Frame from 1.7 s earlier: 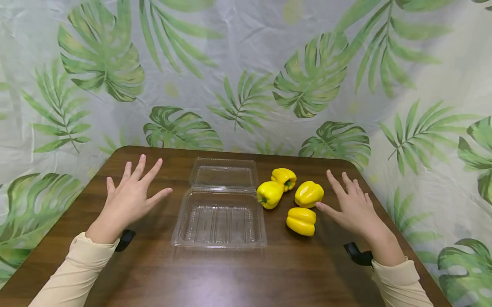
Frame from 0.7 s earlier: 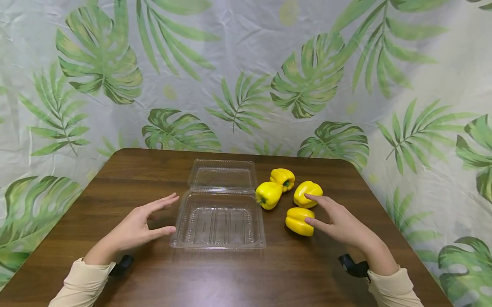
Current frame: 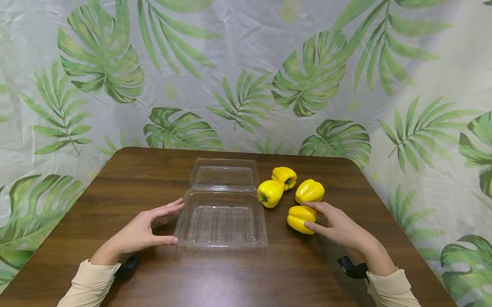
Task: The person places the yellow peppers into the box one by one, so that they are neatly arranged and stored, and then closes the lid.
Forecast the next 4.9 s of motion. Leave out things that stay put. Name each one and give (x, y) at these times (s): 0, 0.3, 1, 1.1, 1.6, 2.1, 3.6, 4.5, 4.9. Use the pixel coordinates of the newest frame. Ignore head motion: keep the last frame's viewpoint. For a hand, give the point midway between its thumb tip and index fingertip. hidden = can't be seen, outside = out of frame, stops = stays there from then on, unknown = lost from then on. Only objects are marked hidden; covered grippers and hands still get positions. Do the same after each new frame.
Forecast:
right hand: (306, 212) (307, 213) (308, 215) (308, 215) (310, 217) (311, 218) (302, 218) (298, 216) (297, 217)

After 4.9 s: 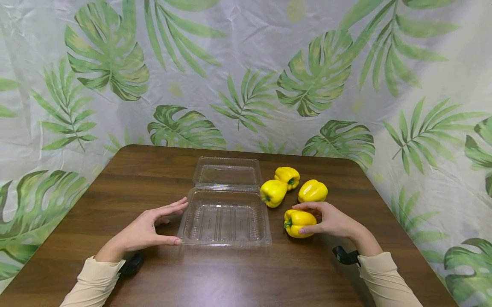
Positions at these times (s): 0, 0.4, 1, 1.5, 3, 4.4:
yellow bell pepper: (300, 223) (299, 223) (296, 214) (285, 203) (232, 195) (210, 211)
right hand: (300, 217) (298, 217) (296, 209) (284, 199) (229, 192) (207, 207)

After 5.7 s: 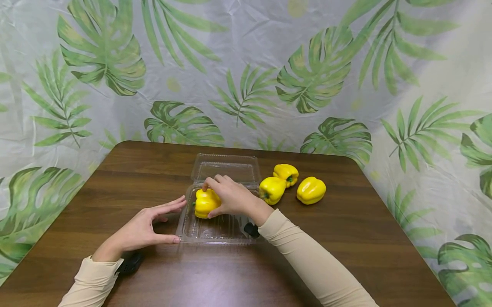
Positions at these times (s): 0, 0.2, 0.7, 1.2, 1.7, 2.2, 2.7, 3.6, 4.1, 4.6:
right hand: (210, 203) (210, 203) (211, 202) (219, 192) (250, 175) (292, 171) (315, 175) (317, 184) stops

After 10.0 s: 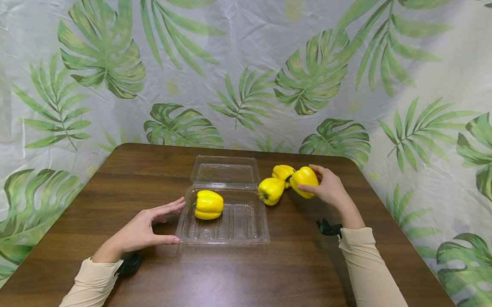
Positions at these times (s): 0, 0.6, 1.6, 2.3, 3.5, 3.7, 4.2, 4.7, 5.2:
yellow bell pepper: (304, 182) (298, 181) (282, 183) (270, 186) (253, 191) (250, 192) (246, 196) (244, 200) (243, 202)
right hand: (306, 175) (299, 175) (282, 178) (271, 181) (252, 188) (250, 189) (244, 194) (241, 197) (240, 199)

